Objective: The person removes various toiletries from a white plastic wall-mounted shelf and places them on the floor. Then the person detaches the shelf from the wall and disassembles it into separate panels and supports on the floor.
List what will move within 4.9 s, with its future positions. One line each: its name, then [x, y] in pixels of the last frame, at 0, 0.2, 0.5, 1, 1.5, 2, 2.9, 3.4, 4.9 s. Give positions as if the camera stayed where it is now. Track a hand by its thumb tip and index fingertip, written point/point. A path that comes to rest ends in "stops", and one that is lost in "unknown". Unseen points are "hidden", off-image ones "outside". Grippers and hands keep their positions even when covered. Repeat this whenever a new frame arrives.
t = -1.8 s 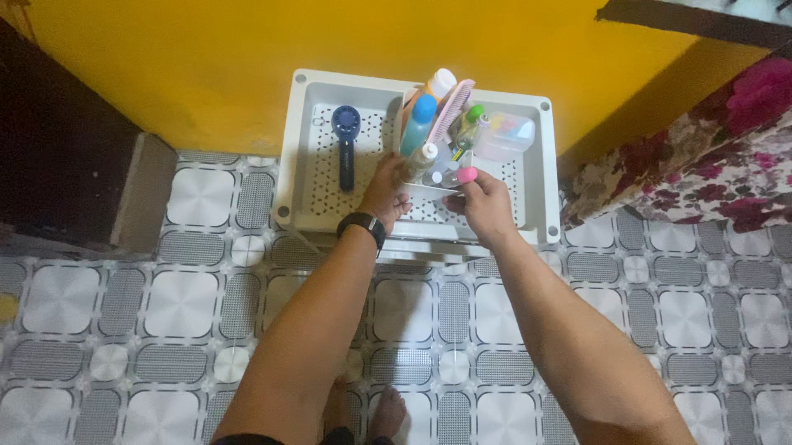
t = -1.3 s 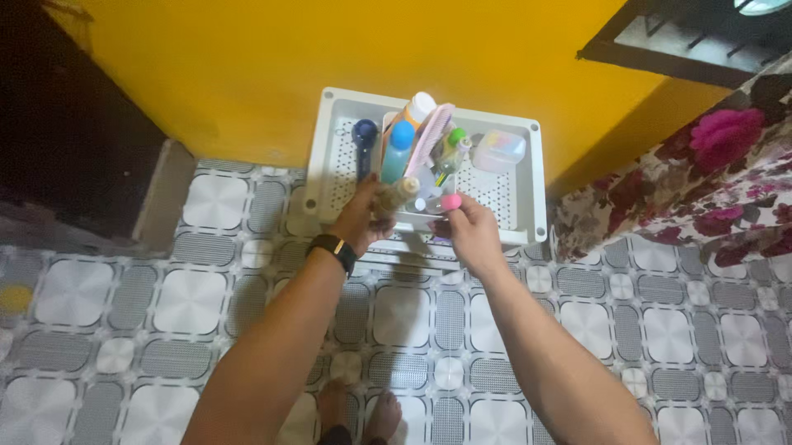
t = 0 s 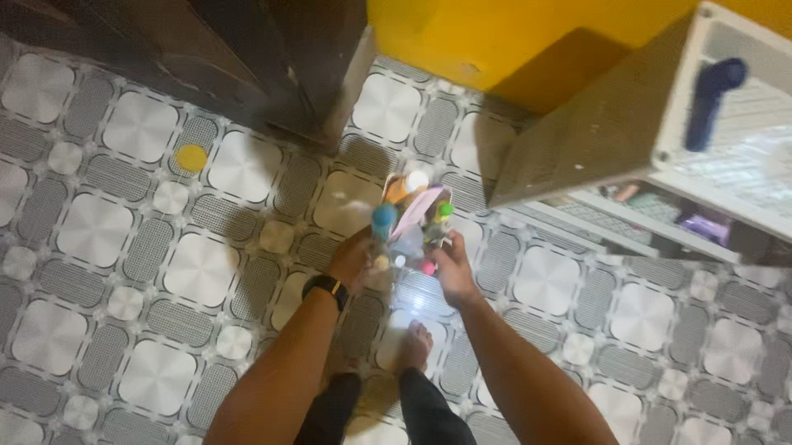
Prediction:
white caddy of toiletry bottles: [410, 227] [367, 212] [339, 194] [325, 188] [318, 194] stops
blue handheld fan: [710, 99] [710, 99] [710, 99] [710, 99] [710, 99] [710, 99] [710, 99] [682, 105] [463, 201]
left hand: [380, 242]/[388, 233] [344, 228]/[351, 240] [322, 216]/[327, 216] [314, 206]/[314, 205] [298, 223]/[296, 216] [410, 252]/[406, 231] [667, 199]/[689, 161] [660, 208]/[673, 157] [464, 219]/[459, 201]
right hand: [433, 252]/[440, 231] [396, 242]/[400, 224] [364, 230]/[371, 217] [340, 219]/[346, 213] [362, 223]/[376, 217] [475, 266]/[503, 252] [694, 150]/[717, 144] [686, 133]/[700, 136] [472, 197]/[492, 181]

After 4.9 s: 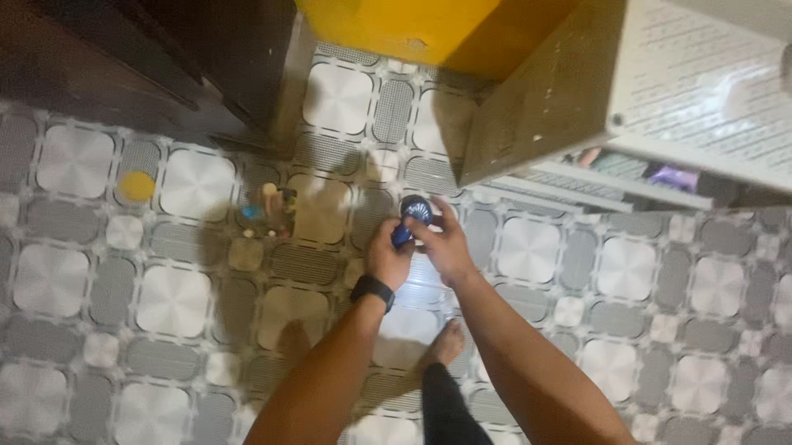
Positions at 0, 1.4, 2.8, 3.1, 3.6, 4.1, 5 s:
blue handheld fan: [410, 220] [309, 230] stops
small translucent plastic container: [786, 123] [786, 123] [786, 123] [786, 123] [786, 123] [786, 123] [741, 163]
left hand: [412, 239]/[405, 220] [290, 231]/[279, 228] [514, 275]/[506, 217] [555, 288]/[563, 224] [628, 233]/[641, 176] [683, 198]/[683, 149] [686, 189]/[648, 148]
right hand: [413, 220]/[435, 196] [304, 222]/[313, 213] [551, 293]/[602, 274] [604, 311]/[654, 290] [681, 262]/[724, 238] [718, 178]/[757, 139] [697, 183]/[735, 164]

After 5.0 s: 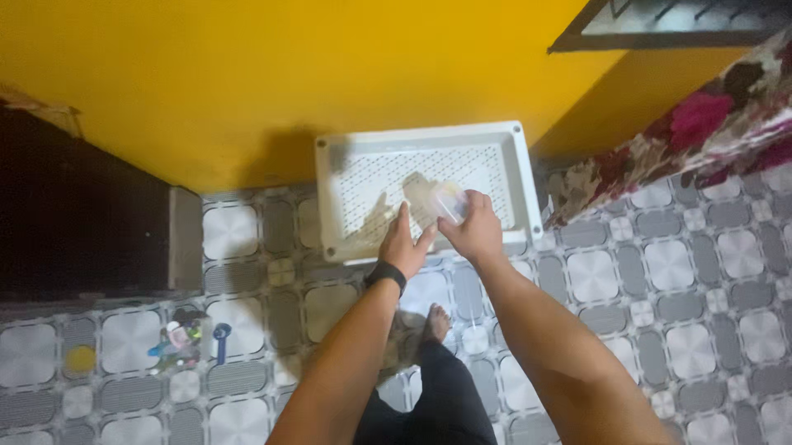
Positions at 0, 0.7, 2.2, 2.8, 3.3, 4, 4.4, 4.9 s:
small translucent plastic container: [445, 204] [281, 348] [161, 361] [148, 371] stops
pink-lidded sippy cup: [387, 206] [387, 206] [387, 206] [387, 206] [387, 206] [367, 208] [355, 210] [327, 239]
left hand: [434, 229]/[400, 202] [297, 352]/[274, 321] [179, 358]/[168, 349] [180, 380]/[154, 369] [230, 368]/[210, 337] [340, 223]/[336, 219] [332, 215]/[333, 214] [308, 260]/[318, 260]
right hand: [442, 221]/[468, 194] [283, 383]/[306, 341] [209, 381]/[220, 352] [220, 368]/[230, 341] [264, 356]/[285, 332] [340, 281]/[358, 264] [349, 288]/[360, 276] [332, 278]/[346, 259]

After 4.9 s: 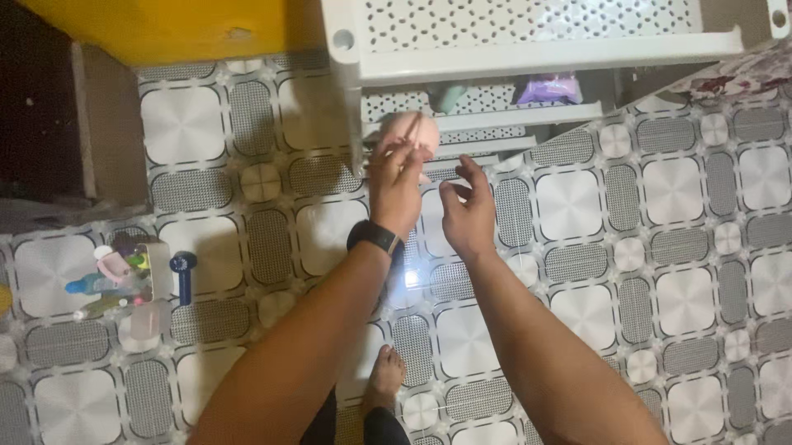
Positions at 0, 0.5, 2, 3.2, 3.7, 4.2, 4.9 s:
pink-lidded sippy cup: [410, 135] [371, 219] [108, 330] [89, 349] stops
mint-green-lidded sippy cup: [450, 96] [450, 96] [450, 96] [450, 96] [450, 96] [450, 96] [413, 112]
left hand: [417, 150]/[430, 153] [370, 247]/[371, 219] [118, 342]/[118, 344] [159, 357]/[125, 333] [223, 394]/[190, 341] [296, 299]/[270, 240] [358, 191]/[347, 144]
right hand: [444, 185]/[463, 156] [371, 238]/[388, 187] [171, 342]/[185, 316] [195, 343]/[208, 316] [265, 368]/[290, 338] [321, 278]/[349, 249] [399, 116]/[412, 110]

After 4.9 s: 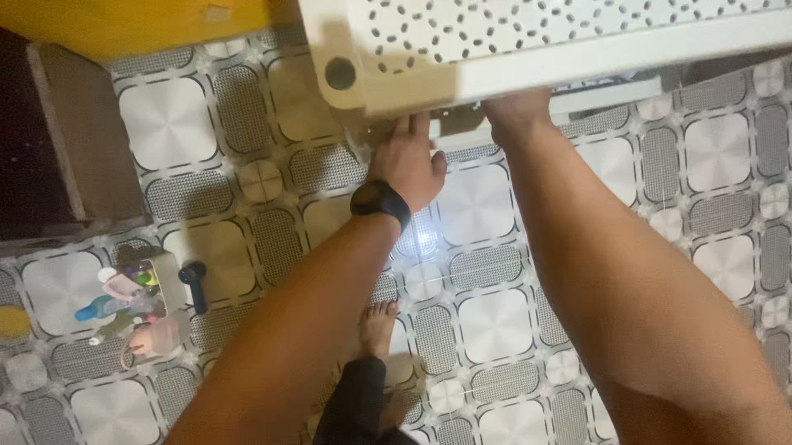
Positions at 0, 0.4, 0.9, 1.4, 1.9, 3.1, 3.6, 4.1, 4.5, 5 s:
mint-green-lidded sippy cup: [447, 83] [454, 78] [385, 217] [279, 326] [169, 362] [141, 311] [132, 319] [79, 371] stops
left hand: [438, 158]/[424, 102] [433, 126]/[414, 99] [382, 226]/[376, 221] [275, 341]/[273, 332] [158, 381]/[160, 374] [124, 325]/[123, 319] [120, 337]/[108, 324] [140, 413]/[78, 381] [232, 432]/[181, 371] [395, 308]/[379, 242]
right hand: [480, 63]/[493, 54] [471, 95]/[469, 95] [388, 270]/[395, 248] [284, 375]/[288, 328] [175, 399]/[174, 352] [194, 326]/[199, 289] [208, 325]/[211, 287] [226, 389]/[242, 347] [327, 388]/[368, 351] [462, 306]/[515, 262]

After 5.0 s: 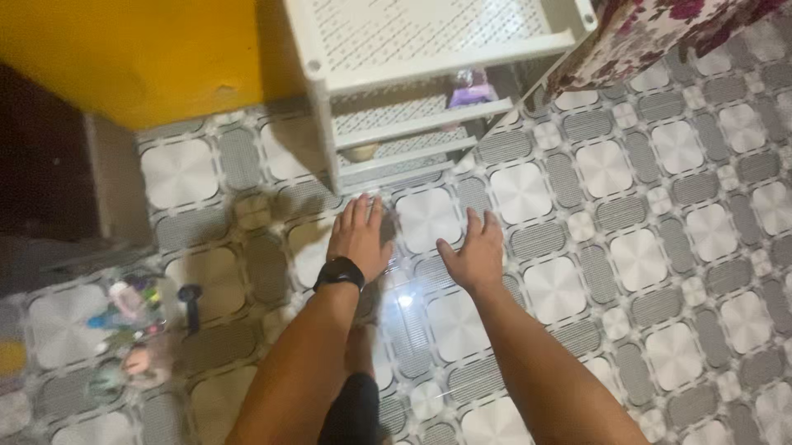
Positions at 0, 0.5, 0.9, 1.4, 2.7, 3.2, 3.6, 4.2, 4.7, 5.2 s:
purple baby wipes pack: [471, 90] [471, 90] hidden hidden [281, 349] [208, 388] [225, 357] [224, 329] [136, 396] [136, 396]
left hand: [388, 242]/[374, 194] [459, 174]/[447, 133] [461, 152]/[446, 124] [454, 170]/[443, 134] [301, 347]/[296, 326] [240, 397]/[243, 385] [252, 379]/[248, 372] [237, 351]/[221, 340] [262, 403]/[233, 369] [353, 306]/[324, 261]
right hand: [436, 243]/[470, 208] [486, 163]/[515, 134] [472, 119]/[480, 109] [462, 118]/[466, 113] [310, 338]/[314, 328] [257, 374]/[262, 368] [261, 359]/[265, 350] [262, 345]/[259, 337] [329, 374]/[349, 337] [394, 305]/[423, 273]

